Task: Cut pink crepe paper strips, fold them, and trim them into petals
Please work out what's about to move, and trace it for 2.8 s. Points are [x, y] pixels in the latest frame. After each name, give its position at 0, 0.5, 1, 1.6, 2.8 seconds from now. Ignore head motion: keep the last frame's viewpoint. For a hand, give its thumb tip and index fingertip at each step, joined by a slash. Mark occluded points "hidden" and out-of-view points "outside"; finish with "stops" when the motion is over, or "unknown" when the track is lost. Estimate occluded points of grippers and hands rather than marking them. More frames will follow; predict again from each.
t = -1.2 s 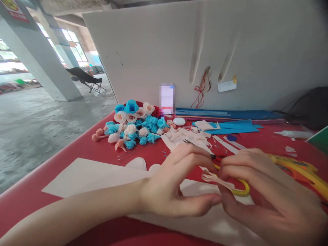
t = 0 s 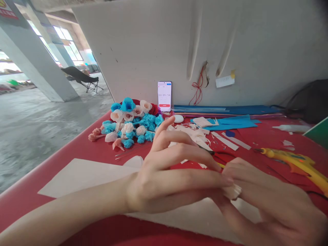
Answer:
folded pink crepe paper piece: [233, 191] [227, 188] [225, 185] [224, 186] [231, 190]
left hand: [215, 177]/[222, 185] [199, 169]/[215, 194] [205, 175]/[218, 200] [217, 181]/[216, 197] [215, 180]/[228, 186]
right hand: [216, 189]/[226, 211] [217, 189]/[223, 206] [221, 190]/[242, 214] [221, 190]/[240, 217] [220, 188]/[241, 212]

